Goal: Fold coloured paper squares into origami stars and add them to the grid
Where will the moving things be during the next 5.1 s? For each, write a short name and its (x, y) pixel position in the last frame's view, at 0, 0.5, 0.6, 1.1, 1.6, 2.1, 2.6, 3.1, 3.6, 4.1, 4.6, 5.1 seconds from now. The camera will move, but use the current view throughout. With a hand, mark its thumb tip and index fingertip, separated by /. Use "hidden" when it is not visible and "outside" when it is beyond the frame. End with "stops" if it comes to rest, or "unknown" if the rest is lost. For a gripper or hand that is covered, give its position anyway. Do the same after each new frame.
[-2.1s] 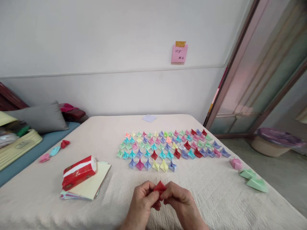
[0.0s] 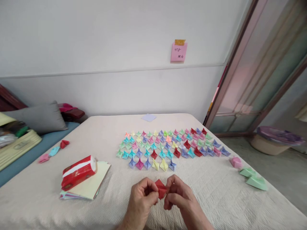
red origami star: (161, 188) (162, 190) (161, 189) (161, 187) (165, 198) (164, 194) (161, 197) stops
left hand: (159, 194)/(157, 196) (163, 194)/(159, 185) (164, 193)/(162, 191) (163, 190)/(160, 192) (160, 202)/(162, 181) (166, 194)/(163, 196) (160, 193)/(160, 196) (160, 191)/(158, 193) (161, 194)/(159, 200) (161, 195)/(158, 193) (160, 194)/(156, 187) (163, 195)/(162, 205)
right hand: (167, 197)/(166, 194) (162, 192)/(166, 201) (162, 192)/(165, 201) (162, 189)/(166, 201) (166, 199)/(164, 187) (164, 198)/(168, 202) (163, 197)/(164, 199) (163, 194)/(165, 197) (166, 198)/(165, 202) (169, 201)/(161, 204) (165, 197)/(164, 203) (163, 196)/(167, 209)

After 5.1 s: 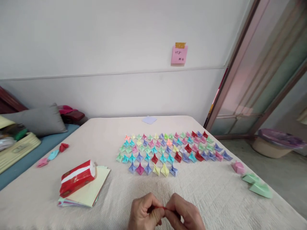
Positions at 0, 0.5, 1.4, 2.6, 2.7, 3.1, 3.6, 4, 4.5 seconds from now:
red origami star: (162, 208) (160, 200) (160, 193) (162, 198) (162, 198) (163, 197) (162, 197) (161, 198) (159, 199)
left hand: (165, 205)/(163, 216) (166, 201)/(164, 209) (162, 196)/(158, 186) (158, 188)/(158, 189) (157, 187)/(158, 188) (154, 184)/(156, 185) (160, 193)/(157, 187) (158, 196)/(157, 186) (157, 199)/(156, 186)
right hand: (164, 206)/(169, 221) (164, 197)/(168, 210) (164, 192)/(162, 190) (164, 194)/(163, 201) (165, 193)/(163, 199) (169, 192)/(168, 196) (167, 194)/(166, 197) (164, 196)/(165, 189) (167, 196)/(166, 189)

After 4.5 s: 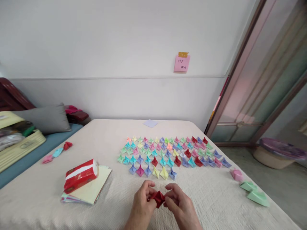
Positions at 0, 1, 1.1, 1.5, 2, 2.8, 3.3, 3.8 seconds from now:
red origami star: (159, 199) (158, 199) (159, 198) (181, 175) stops
pale yellow paper square: (92, 187) (92, 187) (92, 187) (92, 187) (92, 187) (92, 187) (92, 187) (99, 178)
left hand: (156, 199)/(156, 187) (156, 197)/(155, 188) (156, 194)/(155, 187) (151, 186)/(148, 177) (150, 185)/(148, 177) (152, 202)/(155, 203) (78, 201)/(82, 203) (102, 189)/(100, 184)
right hand: (166, 196)/(165, 190) (169, 201)/(166, 205) (169, 201)/(166, 204) (185, 179)/(183, 183) (183, 172)/(183, 174) (188, 186)/(185, 186) unknown

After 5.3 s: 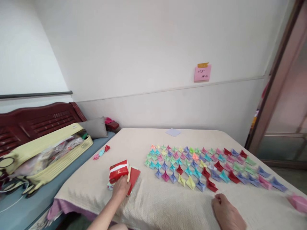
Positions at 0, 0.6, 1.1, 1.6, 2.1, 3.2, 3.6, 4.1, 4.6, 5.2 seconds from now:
pale yellow paper square: (129, 174) (134, 173) (191, 184) (191, 188) (187, 182) (191, 204) (197, 207) (193, 208) (190, 201) (180, 184)
left hand: (130, 182)/(129, 179) (138, 167)/(139, 168) (175, 174)/(178, 176) (176, 180)/(174, 187) (173, 183)/(170, 187) (185, 195)/(184, 202) (181, 194)/(184, 193) (185, 195)/(183, 203) (186, 195)/(189, 203) (179, 186)/(184, 191)
right hand: (218, 198)/(215, 199) (218, 196)/(216, 198) (211, 180)/(199, 183) (202, 185)/(200, 192) (200, 190)/(209, 199) (192, 197)/(194, 202) (199, 201)/(198, 200) (199, 202)/(197, 203) (196, 193)/(192, 190) (190, 199)/(187, 202)

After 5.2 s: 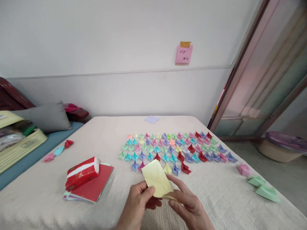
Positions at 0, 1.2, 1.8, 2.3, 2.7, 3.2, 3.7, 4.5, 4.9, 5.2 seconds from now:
pale yellow paper square: (158, 180) (165, 181) (164, 184) (165, 184) (170, 192) (168, 194) (171, 198) (170, 191) (170, 197) (170, 202)
left hand: (157, 185)/(161, 187) (159, 187)/(161, 184) (161, 195)/(162, 195) (163, 193)/(157, 180) (170, 203)/(167, 202) (168, 198)/(166, 192) (166, 198)/(166, 197) (166, 200)/(165, 179) (166, 202)/(167, 203) (165, 209)/(167, 190)
right hand: (169, 198)/(165, 202) (171, 195)/(175, 174) (173, 196)/(180, 208) (174, 193)/(176, 181) (180, 198)/(179, 187) (183, 201)/(179, 198) (183, 205)/(179, 206) (179, 199)/(169, 199) (179, 202)/(168, 201) (181, 204)/(169, 199)

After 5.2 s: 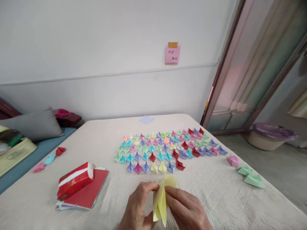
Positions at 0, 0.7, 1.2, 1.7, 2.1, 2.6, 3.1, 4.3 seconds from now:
pale yellow paper square: (162, 200) (160, 205) (163, 205) (161, 210) (162, 214) (158, 204) (158, 201) (163, 195)
left hand: (158, 207)/(158, 188) (157, 220)/(159, 182) (156, 207)/(156, 179) (149, 210)/(164, 199) (157, 222)/(159, 215) (156, 206)/(158, 203) (154, 195)/(157, 195) (158, 200)/(156, 195)
right hand: (172, 200)/(161, 197) (168, 203)/(158, 199) (167, 208)/(158, 203) (163, 214)/(158, 220) (164, 215)/(164, 218) (164, 214)/(164, 207) (166, 198)/(171, 202) (168, 197)/(165, 180)

